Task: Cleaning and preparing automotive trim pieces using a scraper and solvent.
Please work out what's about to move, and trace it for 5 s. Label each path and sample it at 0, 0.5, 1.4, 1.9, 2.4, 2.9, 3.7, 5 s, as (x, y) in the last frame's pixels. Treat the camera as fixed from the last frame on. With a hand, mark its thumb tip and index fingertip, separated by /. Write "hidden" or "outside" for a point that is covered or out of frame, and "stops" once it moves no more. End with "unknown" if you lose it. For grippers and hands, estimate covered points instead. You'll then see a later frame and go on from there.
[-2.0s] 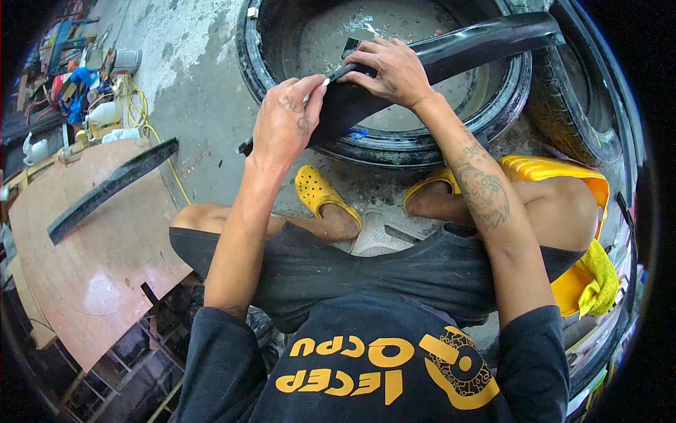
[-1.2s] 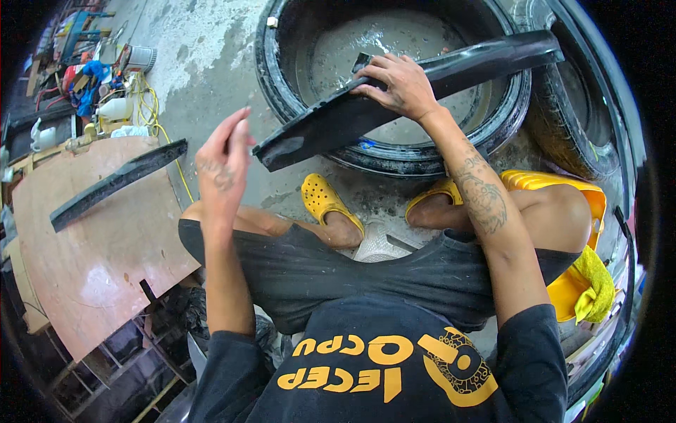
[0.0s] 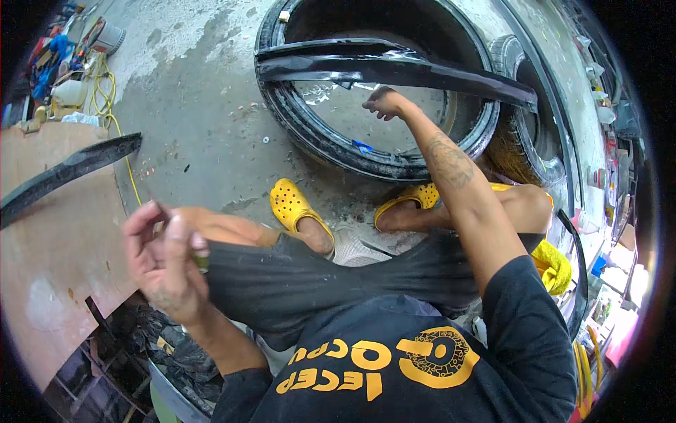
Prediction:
metal scraper with green handle: (190, 249) (284, 195) (287, 191) (278, 188) (256, 198) (313, 151) (308, 147) (308, 157)
small black sanding block: (344, 85) hidden hidden (351, 120) (347, 130) (332, 140) (327, 144) (321, 143)
left hand: (174, 224)/(154, 203) (286, 203)/(280, 187) (288, 200)/(282, 184) (280, 198)/(274, 176) (261, 204)/(253, 184) (316, 159)/(315, 147) (308, 162)/(314, 149) (309, 159)/(304, 159)
right hand: (356, 106)/(364, 109) (348, 103)/(351, 97) (346, 94)/(348, 98) (366, 123)/(376, 123) (369, 135)/(370, 124) (344, 141)/(340, 132) (325, 154)/(324, 131) (329, 156)/(324, 129)

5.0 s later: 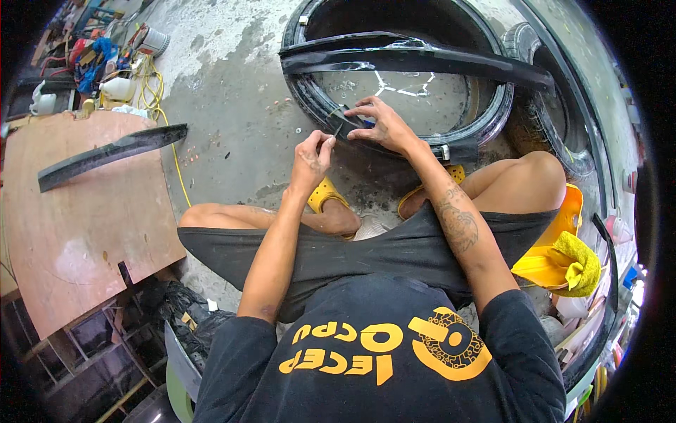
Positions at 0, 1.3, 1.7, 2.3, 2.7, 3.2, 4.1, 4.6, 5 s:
metal scraper with green handle: (332, 137) (345, 136) (341, 130) (334, 130) (330, 129) (330, 128) (343, 138) (329, 128) (315, 130)
right hand: (351, 137)/(347, 113) (354, 133)/(347, 111) (351, 117)/(352, 104) (349, 117)/(355, 109) (348, 116)/(353, 108) (348, 114)/(351, 111) (348, 119)/(357, 115) stops

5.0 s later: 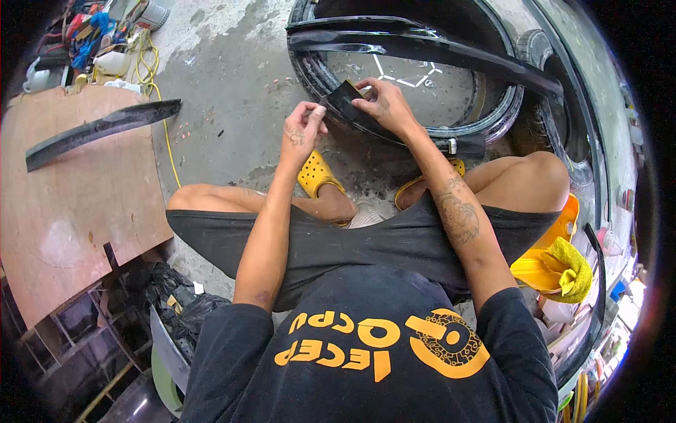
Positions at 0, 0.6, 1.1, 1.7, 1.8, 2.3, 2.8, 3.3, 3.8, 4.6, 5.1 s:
metal scraper with green handle: (318, 111) (333, 112) (332, 105) (335, 106) (337, 110) (320, 130) (345, 139) (347, 150) (339, 158) (344, 122) (574, 328)
left hand: (326, 111)/(326, 116) (332, 115)/(327, 111) (335, 113)/(331, 111) (336, 113)/(332, 112) (335, 109)/(329, 111) (314, 117)/(321, 125) (333, 140)/(332, 148) (336, 154)/(332, 158) (338, 170)/(327, 152) (313, 132)/(308, 108) (364, 74)/(371, 59)
right hand: (354, 102)/(357, 86) (355, 102)/(350, 75) (355, 102)/(350, 74) (357, 102)/(356, 75) (356, 103)/(354, 74) (348, 91)/(346, 76) (363, 108)/(343, 121) (363, 130)/(344, 138) (369, 165)/(342, 144) (389, 132)/(370, 115) (595, 324)/(595, 320)

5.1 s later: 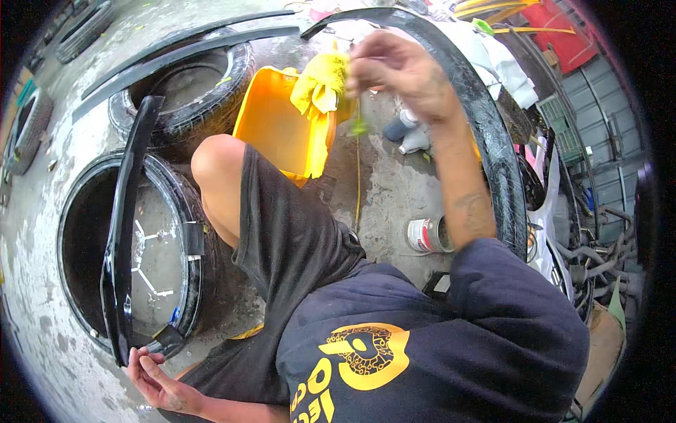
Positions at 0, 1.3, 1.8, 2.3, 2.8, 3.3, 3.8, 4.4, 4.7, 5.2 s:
long glossy black trim piece: (120, 227) (120, 227) (120, 227) (120, 227) (120, 227) (130, 237) (120, 253) (108, 245) stops
metal scraper with green handle: (358, 108) hidden (189, 234) (186, 220) hidden hidden hidden hidden hidden hidden
small black sanding block: (167, 341) (167, 341) (167, 341) (167, 341) (165, 332) (156, 377) (150, 395) (156, 381) (156, 367) (155, 260)
left hand: (141, 361)/(131, 350) (170, 371)/(163, 366) (190, 408)/(183, 405) (171, 350)/(148, 338) (173, 335)/(159, 330) (156, 373)/(159, 376) (147, 392)/(151, 394) (152, 378)/(153, 381) (151, 360)/(153, 364) (154, 253)/(152, 252)
right hand: (352, 69)/(350, 67) (297, 69)/(288, 59) (203, 235)/(188, 235) (200, 227)/(185, 223) (163, 267)/(158, 252) (113, 267)/(119, 270) (111, 260)/(115, 259) (126, 145)/(127, 137) (257, 106)/(258, 116) (271, 141)/(265, 143)

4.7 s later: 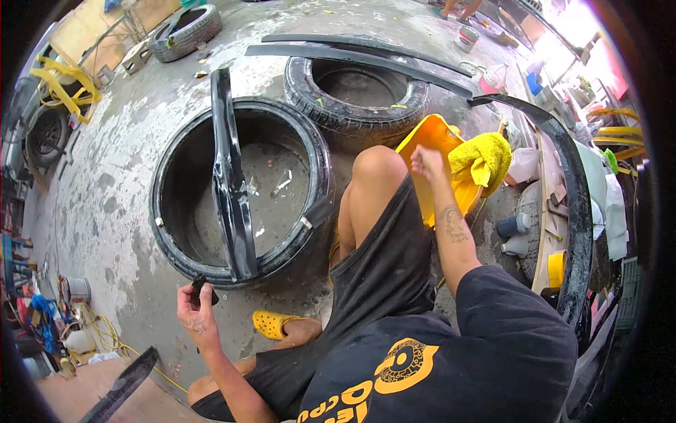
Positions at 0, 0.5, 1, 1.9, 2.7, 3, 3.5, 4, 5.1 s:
long glossy black trim piece: (229, 174) (229, 174) (229, 174) (229, 174) (230, 198) (232, 209) stops
small black sanding block: (202, 292) (274, 212) (290, 178) (215, 293) (234, 299) (237, 295) (244, 286) (236, 293) (242, 274)
left hand: (204, 284)/(201, 288) (277, 207)/(273, 205) (286, 165)/(290, 167) (214, 290)/(214, 289) (234, 291)/(231, 294) (243, 281)/(238, 284) (246, 274)/(241, 275) (240, 285)/(236, 288) (246, 274)/(243, 274)
right hand: (414, 144)/(411, 153) (406, 179)/(400, 178) (287, 159)/(289, 176) (239, 166)/(259, 173) (226, 183)/(230, 178) (224, 189)/(225, 180) (224, 178)/(222, 184) stops

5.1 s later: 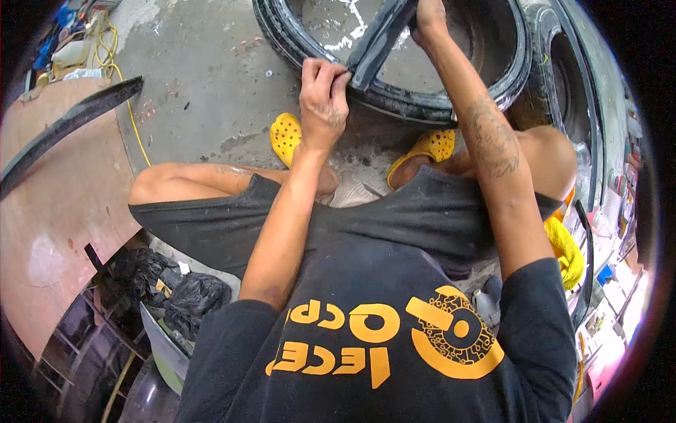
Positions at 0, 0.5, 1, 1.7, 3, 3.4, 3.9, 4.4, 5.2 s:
long glossy black trim piece: (393, 16) (388, 20) (393, 18) (385, 16) (388, 20) (387, 16) (384, 17) (390, 12) (376, 10)
small black sanding block: (342, 76) (319, 84) (342, 77) (338, 74) (337, 73) (306, 83) (331, 84) (328, 85) (324, 79)
left hand: (343, 80)/(341, 76) (331, 77)/(325, 73) (342, 76)/(341, 70) (341, 76)/(336, 73) (338, 75)/(335, 71) (320, 73)/(312, 74) (339, 80)/(335, 77) (335, 80)/(329, 77) (332, 79)/(328, 74)

